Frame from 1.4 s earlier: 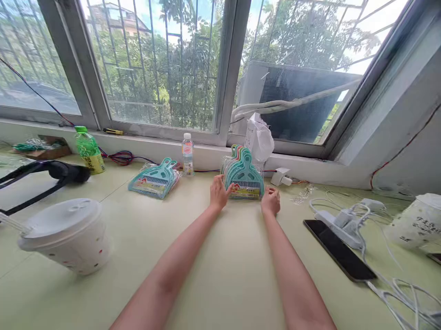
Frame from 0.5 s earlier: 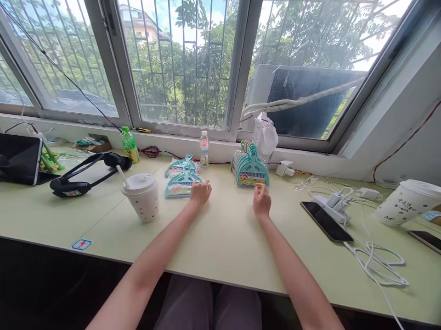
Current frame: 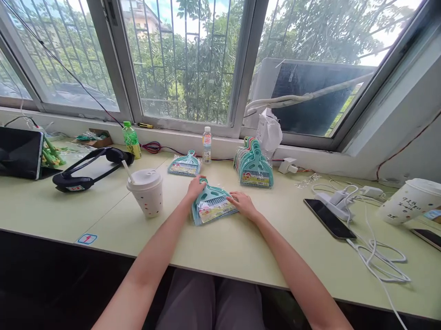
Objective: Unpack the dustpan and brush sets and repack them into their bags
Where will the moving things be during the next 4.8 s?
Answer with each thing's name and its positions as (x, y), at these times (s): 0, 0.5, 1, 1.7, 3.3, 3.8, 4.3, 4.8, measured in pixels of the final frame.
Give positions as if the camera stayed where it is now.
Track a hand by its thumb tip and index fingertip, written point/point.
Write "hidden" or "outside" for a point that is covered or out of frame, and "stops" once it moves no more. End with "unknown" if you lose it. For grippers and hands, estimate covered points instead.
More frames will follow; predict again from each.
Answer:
teal plastic dustpan: (212, 203) (227, 191) (222, 187) (224, 177) (223, 190) (222, 198) (257, 172) (227, 182)
small teal hand brush: (212, 201) (227, 190) (222, 186) (224, 176) (223, 190) (222, 198) (257, 171) (225, 182)
clear plastic bag: (213, 205) (227, 193) (222, 190) (225, 180) (221, 190) (215, 191) (190, 178) (187, 178)
yellow printed label card: (216, 212) (229, 202) (222, 197) (228, 184) (230, 192) (230, 198) (260, 179) (236, 189)
left hand: (204, 184)/(205, 179) (216, 175)/(219, 174) (216, 180)/(217, 175) (210, 173)/(214, 173) unknown
right hand: (226, 197)/(226, 200) (241, 184)/(241, 185) (232, 192)/(230, 188) (236, 184)/(239, 185) (233, 189)/(238, 182) (233, 196)/(233, 187) (261, 182)/(267, 181) (241, 186)/(242, 184)

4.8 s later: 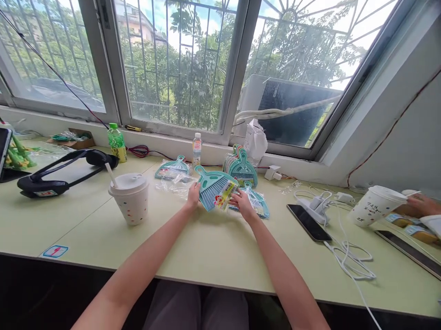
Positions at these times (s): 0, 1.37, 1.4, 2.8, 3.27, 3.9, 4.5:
teal plastic dustpan: (216, 188) hidden hidden (211, 208) (215, 213) (225, 221) (224, 219)
small teal hand brush: (214, 188) (250, 196) (248, 198) (249, 215) (231, 213) (224, 218) (224, 218)
yellow printed label card: (225, 195) (312, 232) stops
right hand: (229, 192)/(231, 190) (250, 184)/(253, 189) (250, 188)/(253, 192) (246, 204)/(250, 206) (229, 198)/(233, 200) (226, 192)/(226, 191) (232, 188)/(230, 193)

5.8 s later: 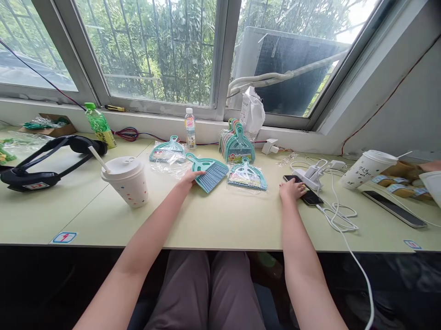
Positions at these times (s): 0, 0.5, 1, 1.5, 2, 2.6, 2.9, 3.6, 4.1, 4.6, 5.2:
teal plastic dustpan: (208, 172) (211, 168) (224, 168) (225, 167) (224, 168) (223, 169) (222, 169) (223, 168) (224, 169) (228, 169) (221, 171)
small teal hand brush: (208, 171) (212, 168) (222, 167) (224, 166) (222, 167) (221, 167) (220, 168) (222, 167) (223, 167) (226, 167) (219, 169)
clear plastic bag: (170, 166) (170, 166) (170, 166) (170, 166) (170, 166) (170, 166) (170, 166) (170, 166) (182, 159) (192, 165) (193, 148)
yellow printed label card: (298, 188) (258, 164) (239, 169) (234, 170) (233, 174) (228, 174) (226, 174) (227, 173) (230, 172) (232, 172) (227, 175)
left hand: (207, 173)/(202, 168) (211, 169)/(203, 164) (227, 177)/(216, 166) (225, 176)/(222, 165) (225, 178)/(221, 165) (221, 177)/(219, 167) (221, 178)/(219, 167) (207, 159)/(207, 162) (189, 167)/(197, 171) (197, 174)/(198, 173) (183, 160)/(186, 157)
right hand: (284, 184)/(294, 181) (262, 163)/(261, 157) (223, 175)/(229, 159) (230, 171)/(232, 168) (230, 172)/(232, 169) (229, 177)/(230, 169) (228, 178)/(230, 169) (229, 177)/(233, 168) (231, 177)/(235, 168) (234, 176)/(239, 169) (230, 178)/(232, 169)

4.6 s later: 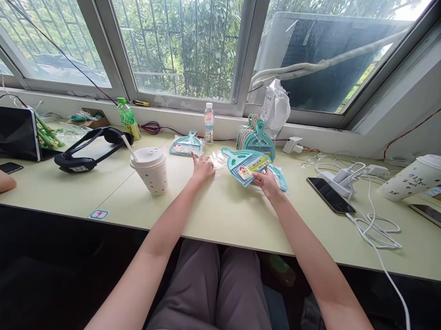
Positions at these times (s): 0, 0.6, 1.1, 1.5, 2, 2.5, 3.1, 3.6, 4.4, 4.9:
clear plastic bag: (209, 159) (212, 142) (214, 140) (226, 147) (231, 146) (236, 146) (241, 149) (242, 152) (249, 154) (248, 153)
left hand: (214, 168)/(215, 168) (202, 153)/(204, 150) (217, 148)/(205, 138) (228, 156)/(230, 156) (227, 154)/(232, 157) (232, 159)/(237, 163) (241, 164)/(235, 161) (243, 171)/(235, 164) (242, 172)/(236, 160) (241, 164)/(236, 159)
right hand: (252, 173)/(258, 166) (248, 174)/(251, 165) (248, 171)/(254, 162) (246, 172)/(253, 164) (247, 172)/(254, 164) (248, 171)/(257, 157) (248, 171)/(264, 157) (253, 168)/(260, 160) (263, 163)/(266, 164) (258, 168)/(269, 161)

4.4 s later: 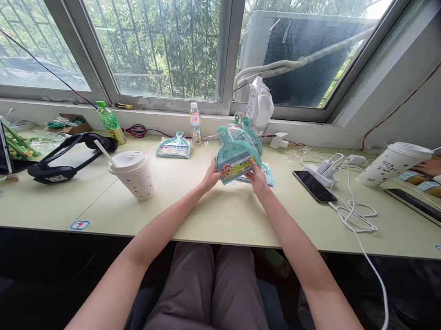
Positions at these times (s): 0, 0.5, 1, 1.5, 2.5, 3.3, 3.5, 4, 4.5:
teal plastic dustpan: (236, 158) (235, 157) (238, 156) (240, 155) (228, 153) (227, 155) (221, 152) (224, 152) (228, 154)
small teal hand brush: (235, 157) (235, 156) (237, 156) (239, 154) (227, 152) (226, 154) (220, 151) (223, 151) (227, 153)
clear plastic bag: (234, 152) (233, 151) (235, 152) (237, 152) (226, 151) (225, 152) (220, 150) (224, 150) (227, 153)
yellow printed label card: (237, 168) (238, 166) (240, 165) (242, 163) (231, 163) (230, 164) (225, 160) (227, 160) (230, 161)
left hand: (228, 171)/(223, 159) (226, 163)/(222, 158) (233, 168)/(232, 167) (230, 165)/(234, 169) (220, 163)/(215, 157) (219, 161)/(205, 153) (215, 159)/(202, 151) (216, 159)/(209, 154) (221, 162)/(215, 158)
right hand: (248, 161)/(252, 161) (244, 166)/(255, 158) (247, 165)/(264, 157) (248, 163)/(268, 155) (242, 162)/(261, 155) (240, 164)/(253, 161) (231, 164)/(240, 159) (226, 166)/(240, 156) (233, 163)/(236, 157)

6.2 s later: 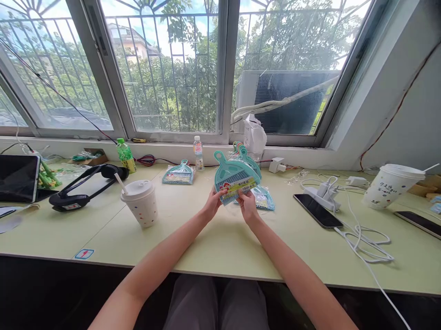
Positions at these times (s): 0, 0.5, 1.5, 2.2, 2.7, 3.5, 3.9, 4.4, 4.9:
teal plastic dustpan: (235, 177) (235, 178) (233, 180) (224, 178) (221, 187) (226, 190) (229, 183) (234, 179) (240, 185)
small teal hand brush: (234, 176) (234, 177) (232, 179) (224, 176) (220, 186) (226, 189) (228, 183) (234, 178) (239, 183)
clear plastic bag: (235, 179) (235, 180) (233, 182) (225, 181) (221, 189) (226, 192) (229, 186) (234, 182) (239, 188)
yellow printed label card: (238, 187) (238, 187) (235, 189) (225, 181) (221, 192) (225, 194) (229, 193) (233, 189) (238, 194)
left hand: (228, 190)/(225, 184) (231, 191)/(226, 186) (228, 194)/(223, 186) (215, 188)/(215, 181) (210, 193)/(213, 189) (213, 192)/(218, 194) (218, 198)/(225, 192) (226, 197)/(225, 181) (225, 186)/(227, 189)
right hand: (237, 188)/(239, 185) (239, 188)/(241, 186) (244, 188)/(244, 190) (249, 186)/(242, 183) (236, 190)/(236, 186) (239, 190)/(236, 194) (243, 187)/(240, 185) (245, 187)/(248, 187) unknown

